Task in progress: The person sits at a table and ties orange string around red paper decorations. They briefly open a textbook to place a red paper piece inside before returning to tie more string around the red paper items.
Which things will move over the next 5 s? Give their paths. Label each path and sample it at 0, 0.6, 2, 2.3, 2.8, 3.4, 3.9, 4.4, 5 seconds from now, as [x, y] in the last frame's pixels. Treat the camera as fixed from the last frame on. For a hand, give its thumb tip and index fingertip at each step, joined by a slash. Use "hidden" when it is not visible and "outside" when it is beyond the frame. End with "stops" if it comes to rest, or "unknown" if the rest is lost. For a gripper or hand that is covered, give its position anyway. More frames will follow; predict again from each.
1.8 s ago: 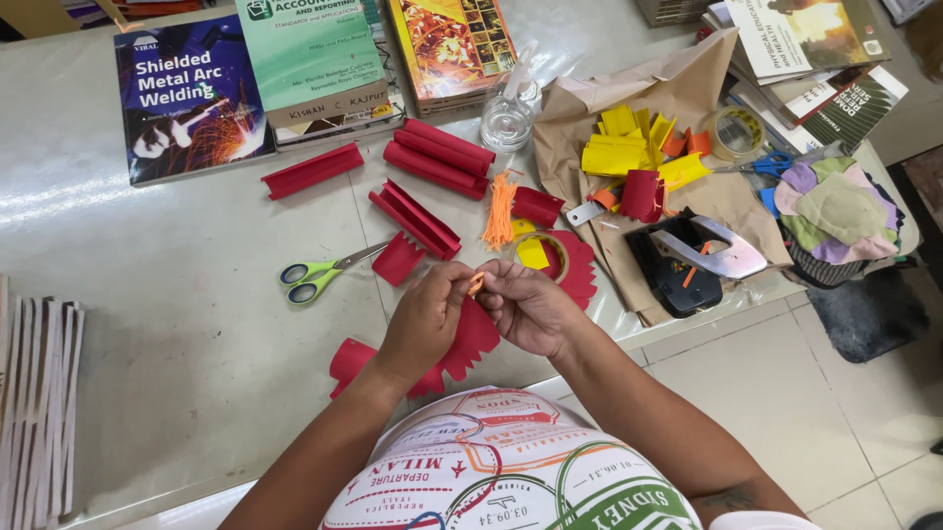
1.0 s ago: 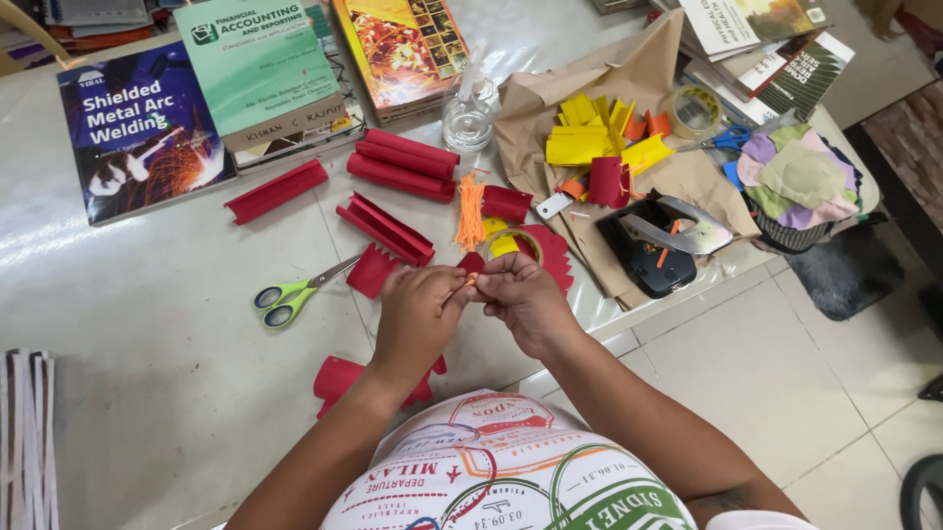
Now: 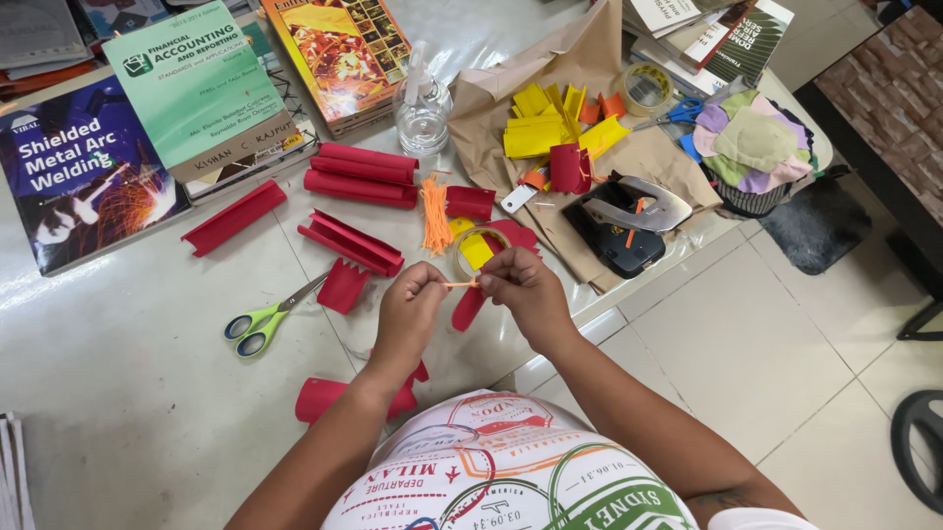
red paper cutout: [467, 306] [454, 300] [463, 341] [455, 353] [459, 342] [453, 338] [517, 267] [607, 126] [600, 140]
orange string: [460, 284] [460, 281] [494, 292] [489, 297] [484, 293] [475, 311] [547, 234] [637, 126] hidden
left hand: [439, 286]/[444, 292] [444, 278]/[454, 280] [474, 325]/[479, 312] [477, 330]/[478, 324] [475, 324]/[474, 324] [472, 315]/[469, 317] [499, 299]/[499, 286] [524, 294]/[520, 285] [500, 297]/[494, 292]
right hand: [485, 280]/[488, 271] [467, 300]/[467, 294] [480, 288]/[488, 292] [477, 281]/[485, 291] [470, 289]/[476, 300] [482, 327]/[460, 283] [552, 234]/[549, 231] [641, 125]/[641, 124] [554, 199]/[548, 182]

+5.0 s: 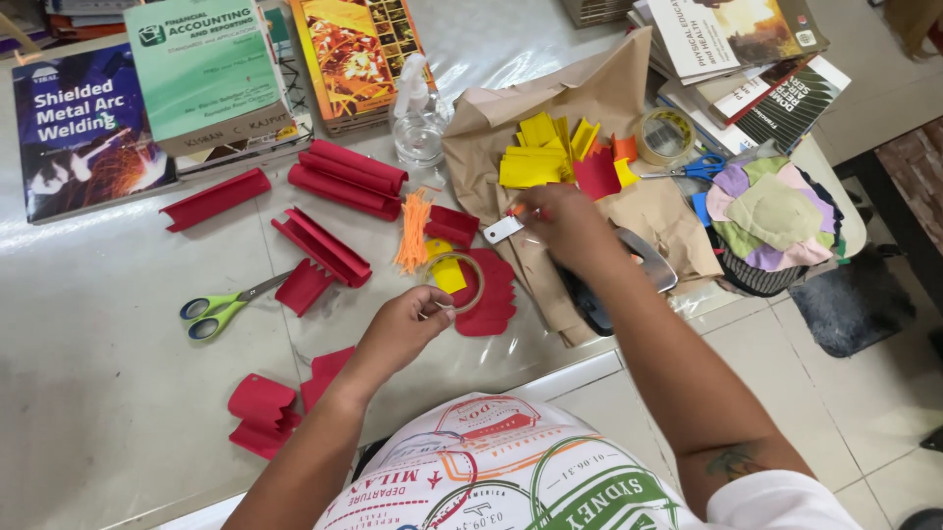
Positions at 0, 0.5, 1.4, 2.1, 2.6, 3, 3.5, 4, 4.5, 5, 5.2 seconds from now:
orange string: hidden hidden hidden [360, 275] [369, 283] [377, 288] [385, 295] [372, 304] [349, 286] [329, 299] [330, 302]
left hand: [452, 315]/[450, 308] [293, 342]/[290, 329] [306, 331]/[306, 316] [350, 307]/[357, 311] [345, 330]/[350, 323] [347, 335]/[350, 327] [375, 293]/[375, 279] [380, 319]/[374, 263] [351, 304]/[362, 303] [333, 301]/[351, 302] [331, 305]/[353, 306]
right hand: [522, 223]/[520, 205] [367, 297]/[363, 284] [394, 250]/[395, 242] [379, 235]/[375, 242] [401, 277]/[392, 267] [400, 271]/[398, 268] [377, 277]/[375, 274] [387, 238]/[387, 236] [357, 255]/[354, 255] [350, 277]/[345, 289] [339, 282]/[340, 288]

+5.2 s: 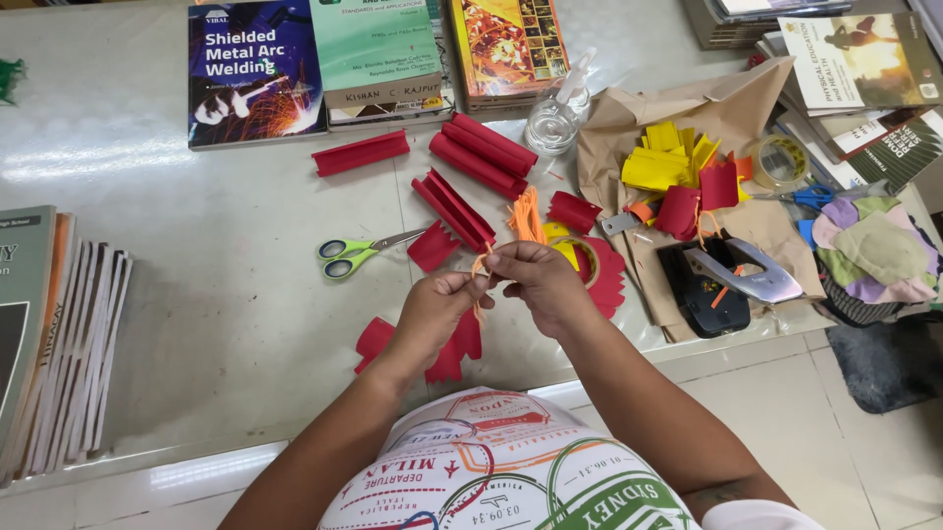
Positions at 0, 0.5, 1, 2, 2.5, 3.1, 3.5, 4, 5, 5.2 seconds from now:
red paper cutout: [432, 247] [432, 247] [432, 247] [432, 247] [432, 247] [456, 254] [464, 262] [469, 258] [470, 288] [466, 290]
orange string: [479, 274] [474, 262] [480, 261] [464, 271] [483, 254] [491, 261] [471, 263] [470, 260] [489, 291] [496, 297]
left hand: [482, 277]/[495, 282] [471, 273]/[489, 275] [468, 273]/[488, 283] [463, 260]/[476, 261] [454, 277]/[459, 272] [443, 277]/[438, 261] [470, 276]/[457, 257] [474, 280]/[461, 258] [469, 275]/[474, 255] [469, 272]/[472, 261]
right hand: [496, 256]/[490, 262] [482, 274]/[478, 269] [483, 282]/[485, 273] [475, 269]/[464, 253] [515, 227]/[512, 229] [499, 265]/[490, 249] [480, 260]/[480, 256] [482, 262]/[485, 255] [483, 265]/[485, 259] [481, 268]/[480, 264]

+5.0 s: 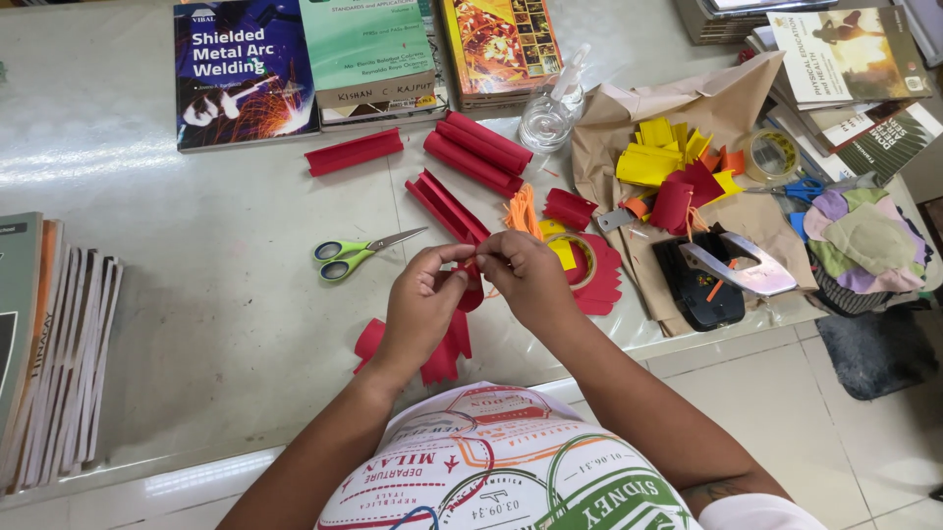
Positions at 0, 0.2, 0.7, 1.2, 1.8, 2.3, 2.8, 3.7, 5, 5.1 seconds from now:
red paper cutout: [469, 286] [465, 288] [477, 295] [459, 306] [456, 324] [453, 323] [446, 304] [450, 311] [433, 336] [438, 334]
orange string: [488, 289] [494, 294] [464, 263] [479, 252] [485, 261] [494, 266] [476, 262] [462, 266] [472, 291] [468, 291]
left hand: [467, 273]/[472, 252] [467, 269]/[470, 258] [455, 262]/[451, 258] [475, 278]/[477, 236] [485, 295]/[489, 284] [490, 299]/[497, 291] [475, 276]/[477, 264] [465, 270]/[470, 261] [473, 300]/[480, 308] [475, 301]/[482, 305]
right hand: [481, 262]/[483, 256] [479, 265]/[478, 261] [477, 258]/[467, 257] [479, 267]/[472, 271] [484, 271]/[483, 274] [498, 269]/[492, 277] [504, 271]/[495, 237] [511, 264]/[496, 264] [482, 302]/[479, 293] [480, 295]/[482, 286]

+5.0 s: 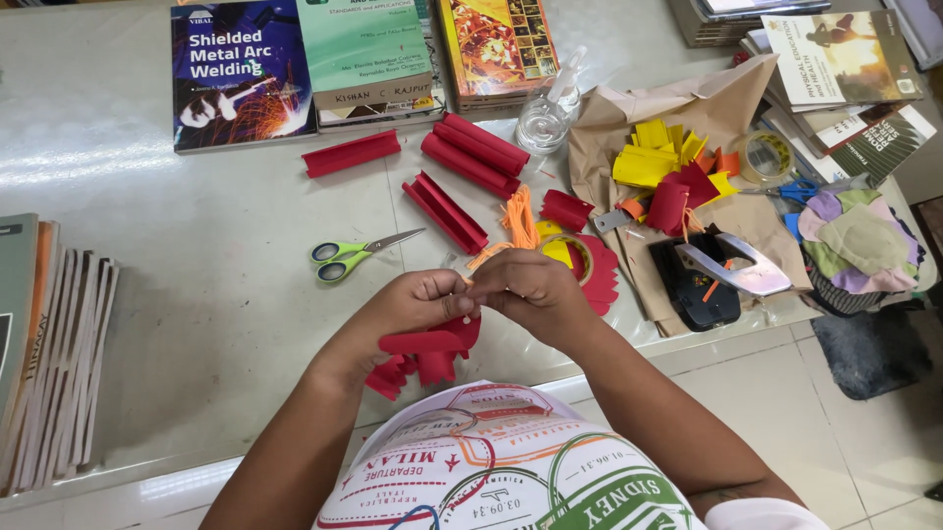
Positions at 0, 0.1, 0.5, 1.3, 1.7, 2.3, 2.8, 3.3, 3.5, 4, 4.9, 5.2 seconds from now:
red paper cutout: [430, 337] [435, 335] [451, 333] [457, 318] [454, 311] [454, 315] [453, 317] [446, 319] [444, 319] [436, 290] [464, 270] [457, 286]
orange string: [469, 291] [465, 292] [462, 291] [469, 285] [475, 284] [462, 283] [462, 277] [460, 283] [457, 284] [442, 278] [454, 276] [462, 273]
left hand: [470, 300]/[477, 309] [472, 301]/[479, 305] [472, 301]/[470, 299] [466, 292]/[461, 286] [468, 299]/[472, 268] [454, 282]/[453, 274] [461, 276]/[452, 274] [451, 274]/[447, 272] [446, 271]/[441, 270] [424, 257]/[428, 263] [459, 283]/[452, 258] [447, 270]/[446, 256]
right hand: [479, 303]/[476, 294] [477, 296]/[478, 287] [477, 290]/[480, 280] [479, 282]/[478, 283] [484, 281]/[478, 283] [474, 281]/[471, 285] [471, 284]/[464, 286] [476, 280]/[473, 284] [478, 277]/[478, 286] [477, 290]/[476, 301] [491, 267]/[481, 265] [499, 266]/[495, 258]

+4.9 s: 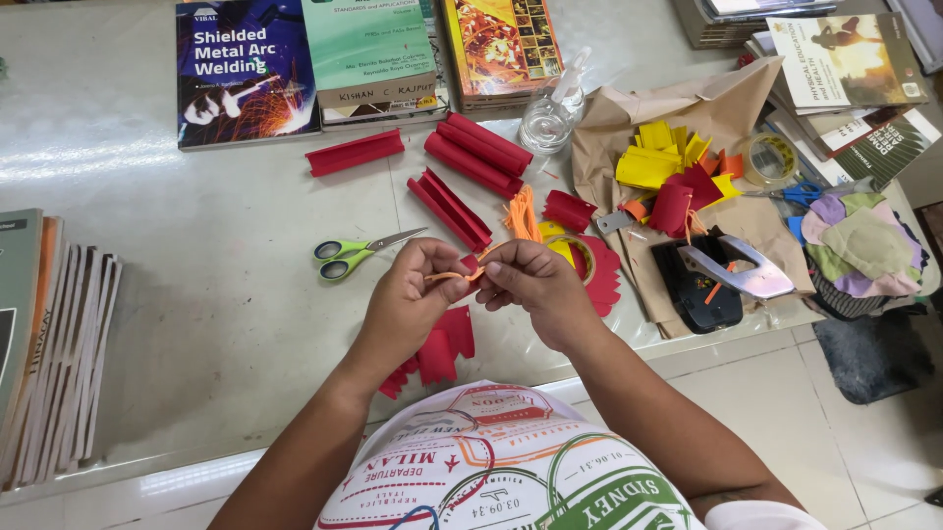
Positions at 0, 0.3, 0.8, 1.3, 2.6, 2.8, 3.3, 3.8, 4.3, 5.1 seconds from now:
red paper cutout: [469, 269] [462, 286] [465, 310] [465, 310] [498, 323] [537, 317] [742, 204] [702, 207] stops
orange string: [458, 275] [466, 272] [472, 273] [480, 261] [499, 299] [538, 290] [760, 197] [694, 218] stops
curled red paper cutout: [395, 380] [395, 380] [395, 380] [395, 380] [395, 380] [395, 380] [395, 380] [395, 380] [395, 380] [385, 340]
left hand: [463, 282]/[456, 257] [452, 269]/[451, 256] [464, 276]/[448, 245] [496, 312]/[467, 244] [492, 305]/[487, 270] [519, 321]/[520, 285] [569, 315]/[561, 292] [586, 310]/[573, 289] [479, 305]/[473, 284] [397, 377]/[381, 315]
right hand: [495, 266]/[485, 264] [503, 265]/[499, 258] [486, 277]/[484, 260] [479, 279]/[479, 254] [507, 305]/[505, 295] [549, 293]/[549, 285] [759, 205]/[759, 201] [698, 224]/[700, 213] [524, 332]/[519, 319] [440, 365]/[448, 306]

